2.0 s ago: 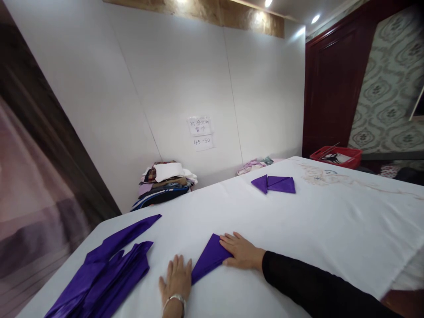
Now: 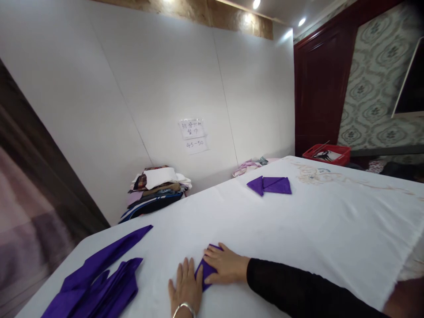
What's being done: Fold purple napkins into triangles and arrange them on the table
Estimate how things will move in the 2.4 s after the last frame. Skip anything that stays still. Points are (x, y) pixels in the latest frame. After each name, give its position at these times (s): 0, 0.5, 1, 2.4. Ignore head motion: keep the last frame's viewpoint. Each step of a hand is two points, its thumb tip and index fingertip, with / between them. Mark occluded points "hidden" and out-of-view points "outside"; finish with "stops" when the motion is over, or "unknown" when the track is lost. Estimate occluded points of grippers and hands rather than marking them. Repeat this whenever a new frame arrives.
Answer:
purple napkin folded into a triangle: (207, 268) (211, 265) (214, 263) (237, 271)
left hand: (196, 275)/(195, 262) (194, 277)/(197, 262) (195, 275)/(194, 264) (228, 284)/(230, 271)
right hand: (204, 284)/(199, 255) (223, 284)/(215, 254) (236, 274)/(227, 256) (271, 267)/(252, 257)

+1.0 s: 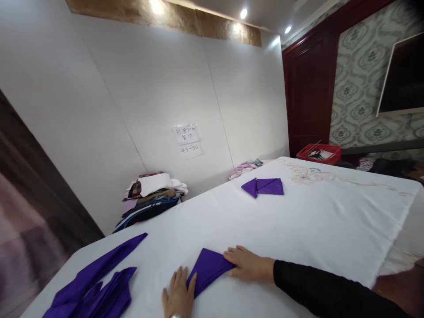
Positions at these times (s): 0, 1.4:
purple napkin folded into a triangle: (208, 268) (227, 274)
left hand: (190, 281)/(189, 270) (217, 287)/(221, 274)
right hand: (229, 277)/(220, 260) (259, 268)/(242, 259)

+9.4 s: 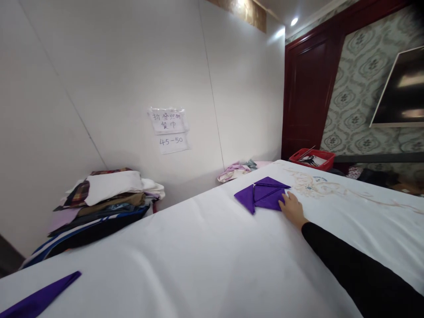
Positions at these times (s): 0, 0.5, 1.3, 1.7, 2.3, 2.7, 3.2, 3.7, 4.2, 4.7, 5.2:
right hand: (280, 202)/(281, 196) (274, 206)/(275, 200) outside unknown

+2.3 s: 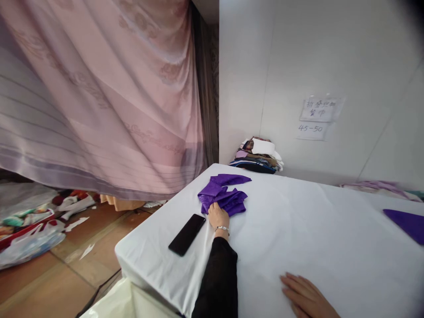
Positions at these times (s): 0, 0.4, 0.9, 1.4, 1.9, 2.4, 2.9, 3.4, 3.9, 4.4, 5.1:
purple patterned napkin: (229, 202) (238, 207) (284, 243) (336, 246) (322, 246) (302, 240) (306, 240) (321, 247) (332, 252) (391, 271) (301, 262)
left hand: (219, 210)/(218, 202) (256, 218)/(261, 216) (331, 283)/(341, 273) (293, 247)/(297, 234) (296, 244)/(290, 247) (270, 225)/(269, 228) (282, 240)/(274, 230) (304, 252)/(293, 260) (292, 250)/(292, 250) (302, 240)/(300, 243) (261, 233)/(260, 225)
right hand: (297, 310)/(282, 290) (302, 291)/(292, 273) (324, 270)/(318, 258) (361, 252)/(363, 255) (341, 254)/(341, 235) (334, 257)/(332, 239) (316, 263)/(308, 251) (312, 274)/(306, 246) (348, 264)/(341, 256) (398, 233)/(395, 223) (328, 256)/(322, 246)

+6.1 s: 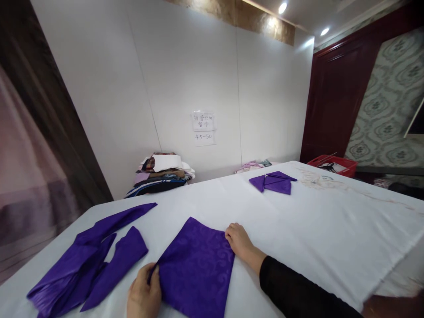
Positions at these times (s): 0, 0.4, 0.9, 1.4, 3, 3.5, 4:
purple patterned napkin: (197, 268) (198, 271) (200, 273) (199, 281) (207, 302) (212, 227) (212, 212)
left hand: (159, 269)/(158, 265) (166, 269)/(163, 268) (160, 271)/(162, 269) (160, 279)/(164, 256) (116, 303)/(120, 299) (134, 193)/(146, 197) (109, 249)/(106, 252)
right hand: (228, 235)/(226, 240) (227, 235)/(227, 237) (227, 234)/(224, 238) (211, 299)/(209, 316) (244, 295)/(238, 282) (242, 190)/(243, 192) (277, 204)/(269, 199)

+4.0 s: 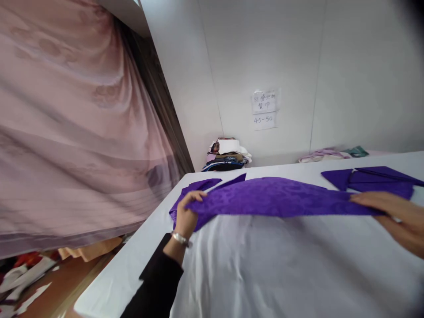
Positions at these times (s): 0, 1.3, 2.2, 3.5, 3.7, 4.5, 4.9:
purple patterned napkin: (272, 197) (281, 245) (275, 245) (305, 242) (305, 243) (308, 245) (277, 234)
left hand: (202, 201)/(201, 203) (211, 237)/(210, 230) (236, 219)/(234, 216) (277, 224)/(267, 213) (277, 225)/(267, 213) (276, 216)/(264, 207) (245, 214)/(237, 209)
right hand: (373, 212)/(357, 202) (330, 230)/(326, 219) (298, 248)/(289, 236) (339, 233)/(339, 220) (367, 244)/(376, 229) (383, 294)/(373, 291) (333, 292)/(314, 269)

